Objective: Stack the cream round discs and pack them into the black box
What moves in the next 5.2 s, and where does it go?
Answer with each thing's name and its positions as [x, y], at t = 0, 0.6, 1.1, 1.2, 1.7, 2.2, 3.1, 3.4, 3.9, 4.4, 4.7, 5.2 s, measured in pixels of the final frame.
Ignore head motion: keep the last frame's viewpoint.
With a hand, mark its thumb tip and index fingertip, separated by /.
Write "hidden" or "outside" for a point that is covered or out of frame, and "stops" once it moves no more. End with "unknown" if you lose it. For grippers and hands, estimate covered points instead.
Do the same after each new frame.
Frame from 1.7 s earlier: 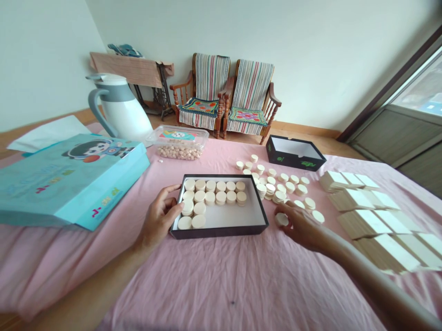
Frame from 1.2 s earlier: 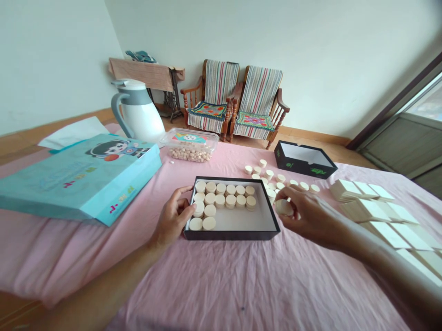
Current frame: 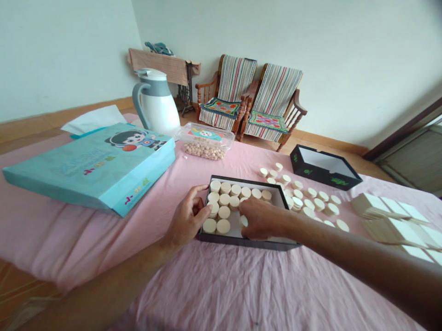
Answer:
stack of cream round discs: [244, 221] [243, 223] [239, 222] [238, 220] [234, 215] stops
stack of cream round discs: hidden hidden [317, 224] [317, 224] [317, 224] [317, 224] [317, 221] [314, 222] [314, 219] [260, 218] [255, 221] [254, 223]
right hand: [251, 233]/[245, 225] [250, 232]/[245, 221] [247, 234]/[244, 231] [245, 231]/[241, 227] [244, 228]/[237, 220] [332, 222]/[324, 218] [316, 222]/[314, 215] [314, 223]/[312, 217] [317, 226]/[312, 217] [266, 224]/[258, 215] [261, 231]/[251, 222] [257, 231]/[246, 218]

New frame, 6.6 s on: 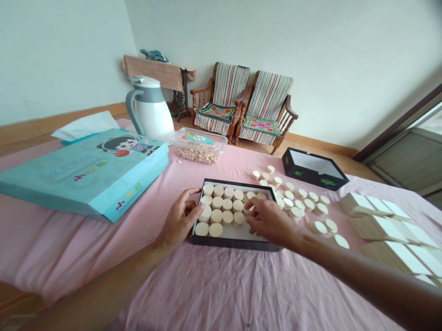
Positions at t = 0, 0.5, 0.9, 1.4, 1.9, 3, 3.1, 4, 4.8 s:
right hand: [254, 216]/[247, 212] [273, 203]/[269, 205] [273, 206]/[268, 205] [274, 202]/[267, 201] [272, 203]/[264, 204] [270, 212]/[267, 210] [269, 212]/[266, 210] unknown

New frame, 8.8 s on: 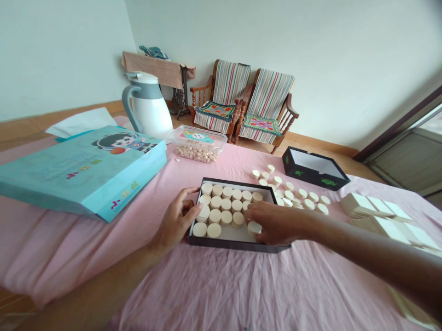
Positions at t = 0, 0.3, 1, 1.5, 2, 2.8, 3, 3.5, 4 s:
stack of cream round discs: [254, 228] [253, 228] [253, 232] [232, 236] [225, 234] stops
right hand: [260, 237]/[249, 226] [259, 237]/[248, 228] [267, 235]/[259, 236] [248, 239]/[238, 247] [274, 209]/[262, 206] [296, 219]/[294, 217] [299, 222]/[293, 217] [331, 220]/[318, 211] [327, 233]/[311, 218]

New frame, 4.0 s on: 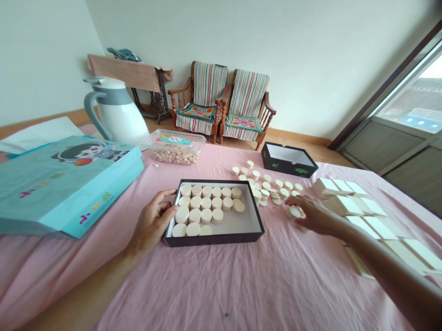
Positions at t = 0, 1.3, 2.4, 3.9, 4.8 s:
stack of cream round discs: [295, 212] [279, 202] [230, 223] [215, 232] [215, 232]
right hand: [299, 217]/[286, 206] [282, 209]/[276, 205] [234, 230]/[227, 226] [283, 198]/[277, 193] [305, 230]/[301, 225]

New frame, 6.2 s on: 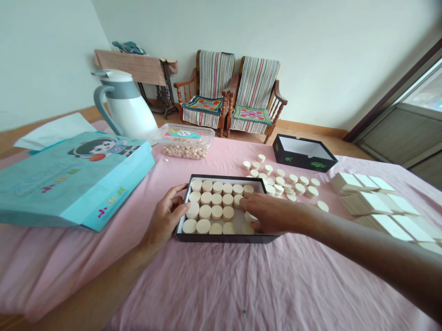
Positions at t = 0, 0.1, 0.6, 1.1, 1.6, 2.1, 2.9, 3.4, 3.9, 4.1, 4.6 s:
stack of cream round discs: [251, 217] [253, 214] [248, 225] [248, 225] [243, 228] stops
stack of cream round discs: [322, 207] [322, 207] [322, 207] [322, 207] [322, 207] [322, 207] [319, 208] [318, 208] [273, 209] [258, 215] hidden
right hand: [256, 224]/[245, 216] [259, 220]/[249, 214] [256, 232]/[242, 228] [264, 225]/[252, 225] [260, 217]/[250, 223] [313, 189]/[305, 187] [317, 210]/[316, 206] [316, 210]/[314, 208] [279, 216]/[269, 210] [266, 221]/[254, 215] [260, 222]/[248, 218]

